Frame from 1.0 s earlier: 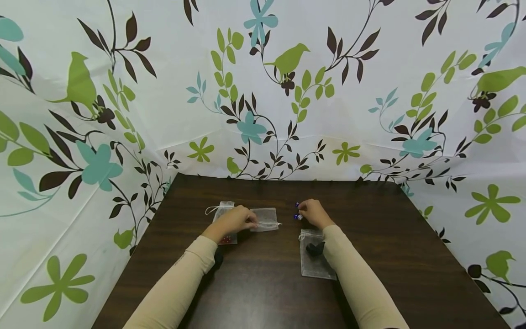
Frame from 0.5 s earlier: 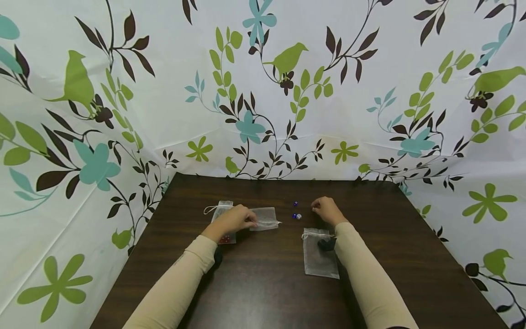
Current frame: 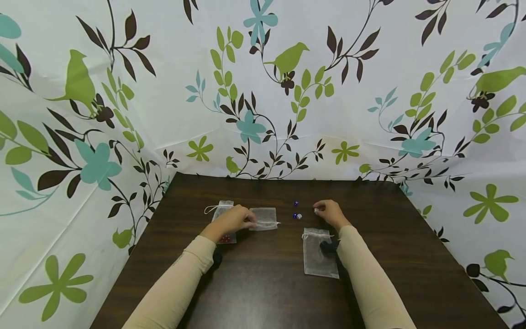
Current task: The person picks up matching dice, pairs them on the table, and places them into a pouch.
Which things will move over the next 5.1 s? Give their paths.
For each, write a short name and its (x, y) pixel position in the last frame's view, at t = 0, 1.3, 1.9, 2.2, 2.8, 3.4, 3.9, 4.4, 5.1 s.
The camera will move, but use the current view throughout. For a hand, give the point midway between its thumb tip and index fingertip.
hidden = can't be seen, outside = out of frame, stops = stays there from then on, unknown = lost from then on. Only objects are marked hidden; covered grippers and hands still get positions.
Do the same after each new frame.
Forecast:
white die: (299, 217) (301, 216) (322, 206) (322, 211) (321, 211) (321, 210) hidden hidden hidden
right hand: (314, 212) (298, 218) (321, 207) (320, 213) (319, 213) (315, 211) stops

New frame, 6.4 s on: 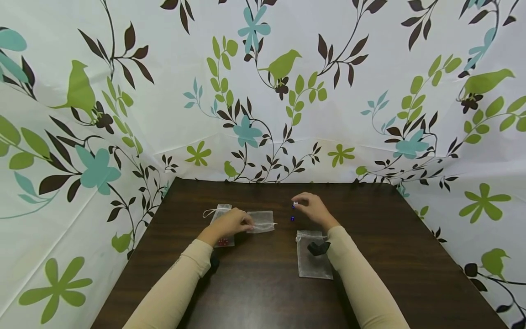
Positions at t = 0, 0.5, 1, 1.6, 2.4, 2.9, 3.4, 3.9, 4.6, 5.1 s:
white die: (295, 204) (288, 204) (281, 203) (270, 209) (267, 231) stops
right hand: (292, 205) (284, 204) (276, 203) (264, 211) (273, 205) (298, 200) (314, 212) stops

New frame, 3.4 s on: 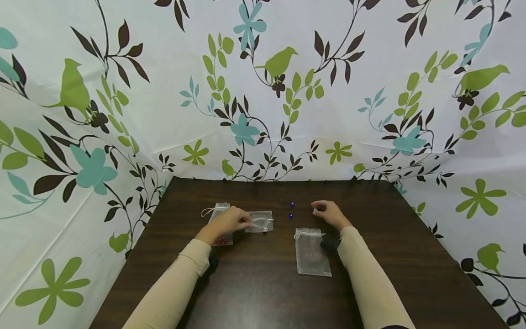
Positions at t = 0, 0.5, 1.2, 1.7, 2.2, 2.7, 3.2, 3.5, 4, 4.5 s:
white die: (316, 211) (316, 211) (315, 211) (314, 211) (309, 205) (304, 203) (296, 200) (290, 199) (278, 201) (266, 206)
right hand: (312, 210) (312, 212) (312, 212) (311, 211) (307, 206) (301, 203) (292, 200) (286, 199) (273, 201) (260, 208)

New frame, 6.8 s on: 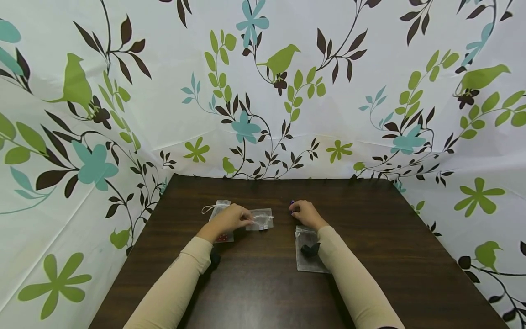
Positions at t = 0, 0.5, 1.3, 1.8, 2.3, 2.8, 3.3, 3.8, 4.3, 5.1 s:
blue die: (293, 202) (293, 202) (293, 202) (292, 199) (296, 201) (303, 208) (300, 212) stops
right hand: (290, 214) (294, 214) (292, 203) (291, 202) (296, 203) (302, 209) (298, 214) stops

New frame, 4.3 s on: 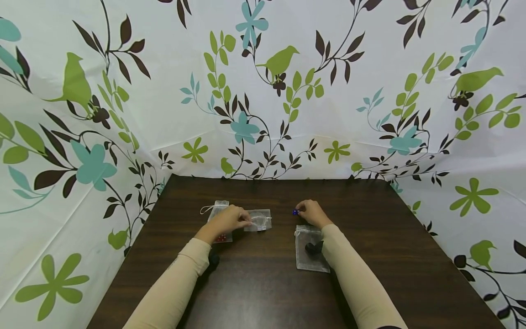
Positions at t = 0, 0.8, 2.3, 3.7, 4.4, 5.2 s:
white die: (260, 228) (260, 228) (248, 233) (251, 231) stops
sheer white drawstring pouch: (258, 220) (258, 220) (249, 221) (252, 213) (254, 212) (263, 211)
left hand: (248, 227) (248, 227) (244, 207) (236, 199) (234, 198) (232, 194)
right hand: (297, 214) (297, 213) (266, 213) (270, 201) (274, 199) (278, 196)

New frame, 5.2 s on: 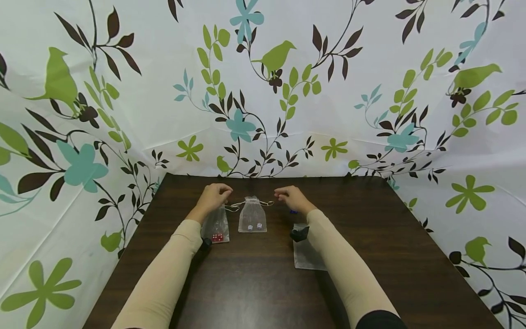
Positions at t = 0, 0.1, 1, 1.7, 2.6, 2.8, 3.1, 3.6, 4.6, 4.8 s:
sheer white drawstring pouch: (307, 250) (307, 250) (303, 247) (274, 227) (279, 233) stops
left hand: (228, 193) (229, 192) (271, 208) (274, 217) (271, 238) stops
right hand: (275, 195) (279, 194) (300, 224) (282, 220) (285, 241) (284, 239) (284, 238) (298, 212) stops

